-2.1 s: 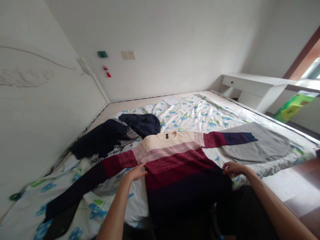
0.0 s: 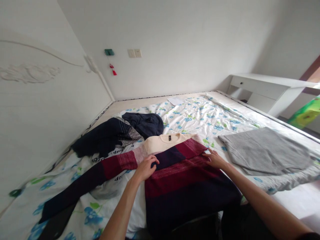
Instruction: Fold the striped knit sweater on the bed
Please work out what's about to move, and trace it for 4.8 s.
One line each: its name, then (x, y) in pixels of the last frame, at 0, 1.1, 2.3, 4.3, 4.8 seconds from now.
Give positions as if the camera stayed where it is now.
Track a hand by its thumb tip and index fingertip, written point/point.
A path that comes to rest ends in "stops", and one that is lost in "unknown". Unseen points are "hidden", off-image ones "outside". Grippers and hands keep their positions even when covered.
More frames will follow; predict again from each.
left hand: (153, 167)/(158, 167) (153, 176)/(156, 178) (147, 165)/(151, 164) (96, 177)/(93, 176) (131, 149)/(132, 140)
right hand: (206, 163)/(201, 155) (207, 149)/(209, 151) (204, 153)/(204, 150) (205, 159)/(204, 157) (202, 158)/(200, 156)

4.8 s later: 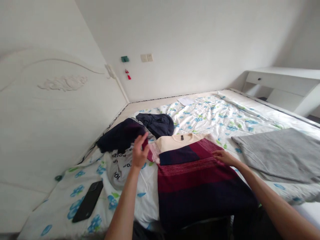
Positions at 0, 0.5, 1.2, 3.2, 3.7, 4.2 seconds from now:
left hand: (145, 145)/(145, 137) (163, 165)/(167, 161) (159, 164)/(160, 161) (163, 168)/(162, 169) (159, 155)/(158, 156) (162, 145)/(162, 150)

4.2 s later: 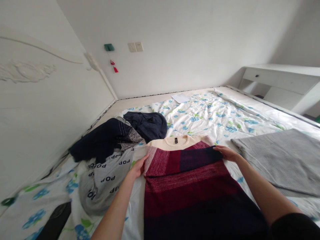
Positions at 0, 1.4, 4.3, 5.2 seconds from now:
striped knit sweater: (188, 180) (184, 165) (186, 177) (188, 179)
left hand: (152, 153)/(153, 157) (155, 174)/(155, 176) (152, 194)/(143, 193) outside
right hand: (212, 149)/(212, 149) (216, 163)/(217, 164) (225, 180)/(239, 185) (246, 216)/(257, 215)

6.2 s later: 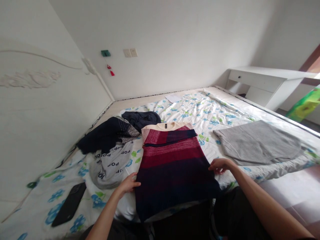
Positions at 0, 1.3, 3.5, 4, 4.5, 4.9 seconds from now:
striped knit sweater: (174, 160) (173, 159) (176, 173) stops
left hand: (144, 182)/(141, 175) (148, 134)/(147, 135) (141, 189)/(139, 184) (143, 170)/(141, 170) (147, 162)/(145, 162) (156, 181)/(157, 181)
right hand: (208, 172)/(214, 171) (191, 132)/(193, 131) (209, 168)/(208, 157) (203, 156)/(207, 153) (204, 153)/(206, 151) (200, 173)/(199, 171)

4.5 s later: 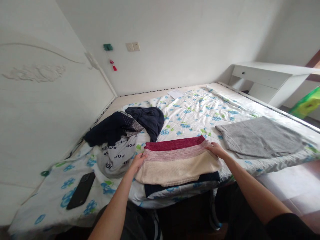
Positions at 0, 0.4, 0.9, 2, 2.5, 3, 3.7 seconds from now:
left hand: (151, 154)/(148, 154) (159, 170)/(161, 171) (171, 190)/(174, 183) (168, 189)/(169, 188) (158, 165)/(160, 163) (167, 161)/(169, 151) (159, 155)/(157, 147)
right hand: (205, 147)/(207, 145) (202, 165)/(200, 163) (196, 179)/(194, 175) (198, 184)/(195, 179) (199, 164)/(198, 167) (190, 157)/(188, 146) (195, 152)/(197, 143)

